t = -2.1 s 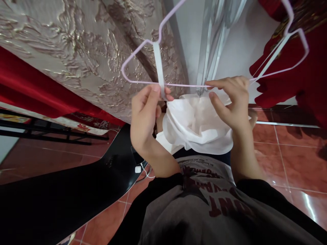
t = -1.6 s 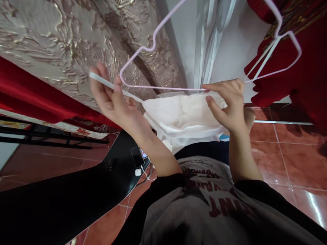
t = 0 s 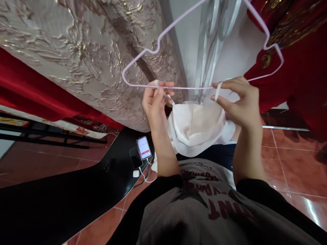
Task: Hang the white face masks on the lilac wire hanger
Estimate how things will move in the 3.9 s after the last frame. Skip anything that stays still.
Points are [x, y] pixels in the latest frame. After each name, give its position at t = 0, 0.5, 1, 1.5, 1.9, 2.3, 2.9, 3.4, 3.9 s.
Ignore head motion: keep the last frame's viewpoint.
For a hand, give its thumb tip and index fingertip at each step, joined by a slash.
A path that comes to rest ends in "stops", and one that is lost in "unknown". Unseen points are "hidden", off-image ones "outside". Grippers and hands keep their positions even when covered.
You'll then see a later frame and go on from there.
lilac wire hanger: [207, 46] [216, 48] [223, 45] [212, 45] [214, 46] [219, 47] [217, 47] [200, 47] [203, 46]
white fabric face masks with straps: [196, 128] [186, 123] [199, 126] [210, 123] [199, 127] [197, 123] [183, 119] [202, 126] [208, 119]
left hand: [157, 84]/[161, 86] [121, 79]/[124, 67] [131, 49]/[146, 72] [138, 76]/[154, 89] [141, 75]/[155, 90] [165, 86]/[169, 91] [107, 78]/[112, 74] [154, 76]/[163, 88] [154, 78]/[162, 88]
right hand: [210, 97]/[213, 88] [212, 101]/[214, 94] [213, 99]/[215, 95] [285, 75]/[310, 52] [258, 59]/[277, 33] [204, 98]/[200, 91] [207, 103]/[202, 94] [245, 86]/[253, 71] [315, 43]/[263, 45]

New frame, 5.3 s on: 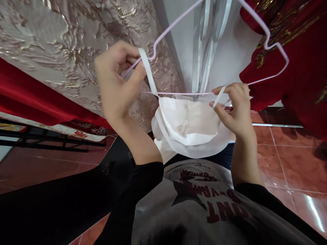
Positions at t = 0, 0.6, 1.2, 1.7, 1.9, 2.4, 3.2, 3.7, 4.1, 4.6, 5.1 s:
lilac wire hanger: [211, 49] [209, 45] [213, 45] [215, 49] [218, 50] [214, 50] [200, 50] [203, 49] [205, 51] [206, 50] [215, 51]
white fabric face masks with straps: [190, 126] [194, 125] [212, 122] [199, 124] [195, 124] [191, 125] [196, 125] [195, 125] [217, 121] [183, 123] [190, 128]
left hand: [148, 65]/[143, 56] [148, 80]/[151, 82] [152, 90]/[143, 91] [157, 89]/[146, 91] [166, 89]/[162, 91] [108, 71]/[125, 65] [149, 80]/[158, 92] [150, 82]/[158, 92] [150, 84]/[158, 93] [137, 94]/[134, 88] [147, 63]/[148, 60]
right hand: [209, 104]/[211, 96] [223, 97]/[225, 87] [278, 51]/[284, 39] [230, 71]/[229, 54] [201, 97]/[198, 86] [202, 99]/[196, 93] [244, 79]/[247, 71] [259, 51]/[259, 42] unknown

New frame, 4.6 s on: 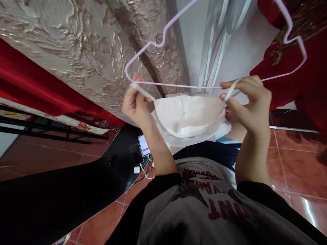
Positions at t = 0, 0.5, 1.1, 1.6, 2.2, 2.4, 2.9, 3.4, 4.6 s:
lilac wire hanger: [220, 43] [230, 44] [221, 42] [219, 40] [222, 45] [220, 46] [208, 45] [207, 46] [220, 44]
white fabric face masks with straps: [189, 120] [196, 126] [199, 122] [215, 120] [198, 121] [198, 123] [190, 119] [200, 124] [190, 122]
left hand: [143, 88]/[140, 81] [155, 55]/[157, 51] [163, 73]/[167, 77] [161, 71]/[163, 79] [175, 83]/[174, 88] [166, 82]/[172, 88] [140, 73]/[149, 75] [153, 71]/[163, 85] [133, 83]/[124, 77]
right hand: [218, 96]/[217, 89] [217, 103]/[220, 93] [223, 98]/[234, 78] [272, 69]/[274, 49] [207, 98]/[205, 90] [211, 96]/[207, 88] [206, 102]/[201, 89] [240, 95]/[239, 92] [223, 93]/[221, 94]

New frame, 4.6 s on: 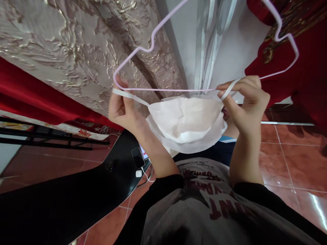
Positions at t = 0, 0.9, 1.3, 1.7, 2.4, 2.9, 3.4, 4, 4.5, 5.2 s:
lilac wire hanger: [211, 45] [215, 44] [218, 43] [219, 43] [217, 46] [221, 44] [203, 47] [202, 45] [207, 41] [216, 44]
white fabric face masks with straps: [186, 123] [196, 126] [215, 122] [205, 124] [195, 122] [197, 121] [198, 124] [198, 126] [211, 124] [185, 123]
left hand: [127, 89]/[118, 83] [138, 73]/[143, 78] [141, 80]/[150, 85] [142, 76]/[151, 88] [159, 83]/[162, 90] [100, 76]/[104, 61] [151, 77]/[162, 85] [149, 75]/[160, 86] [155, 77]/[164, 86] [132, 82]/[119, 74]
right hand: [217, 93]/[216, 94] [212, 95]/[210, 92] [303, 74]/outside [280, 41]/[292, 38] [201, 96]/[197, 88] [208, 97]/[202, 88] [236, 96]/[244, 86] [245, 83]/[239, 85] unknown

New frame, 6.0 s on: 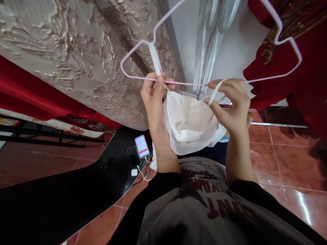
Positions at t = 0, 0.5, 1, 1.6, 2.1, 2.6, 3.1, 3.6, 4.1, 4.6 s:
lilac wire hanger: [215, 42] [214, 41] [212, 44] [217, 43] [193, 42] [196, 42] [196, 40] [204, 40] [209, 41] [215, 42]
white fabric face masks with straps: [193, 122] [216, 121] [199, 123] [197, 126] [187, 121] [195, 123] [194, 126] [208, 125] [186, 121] [191, 124]
left hand: [158, 72]/[159, 78] [151, 74]/[159, 86] [154, 75]/[163, 88] [120, 52]/[146, 55] [146, 75]/[155, 78] [150, 77]/[156, 80] [148, 78]/[156, 81] [157, 78]/[163, 83] [131, 90]/[129, 84] [136, 41]/[147, 50]
right hand: [204, 100]/[204, 89] [297, 60]/[310, 38] [254, 73]/[274, 33] [205, 99]/[201, 89] [198, 102]/[194, 88] [236, 91]/[237, 90] [226, 87]/[231, 80] [319, 84]/[297, 86] [217, 90]/[215, 89] [212, 95]/[214, 91]

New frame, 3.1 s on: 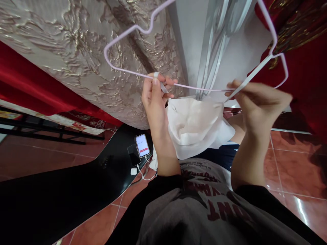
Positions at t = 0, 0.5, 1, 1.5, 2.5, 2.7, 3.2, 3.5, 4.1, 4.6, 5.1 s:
lilac wire hanger: [203, 42] [212, 42] [216, 44] [222, 44] [222, 38] [224, 40] [225, 43] [226, 43] [213, 43] [219, 44] [227, 43]
white fabric face masks with straps: [197, 127] [212, 126] [190, 121] [194, 124] [209, 121] [199, 125] [197, 125] [193, 120] [202, 124] [197, 122] [216, 127]
left hand: [154, 77]/[162, 80] [163, 78]/[169, 82] [137, 88]/[135, 82] [145, 40]/[155, 49] [149, 70]/[159, 82] [153, 74]/[161, 83] [163, 84]/[174, 85] [123, 65]/[114, 54] [159, 72]/[164, 82] [154, 72]/[161, 82] [160, 74]/[166, 84]
right hand: [231, 90]/[236, 82] [324, 89]/[302, 91] [222, 92]/[220, 91] [217, 96]/[218, 93] [267, 70]/[285, 52] [291, 64]/[326, 21] [208, 97]/[205, 89] [207, 99]/[204, 89] [243, 96]/[243, 94] [245, 80]/[253, 64] unknown

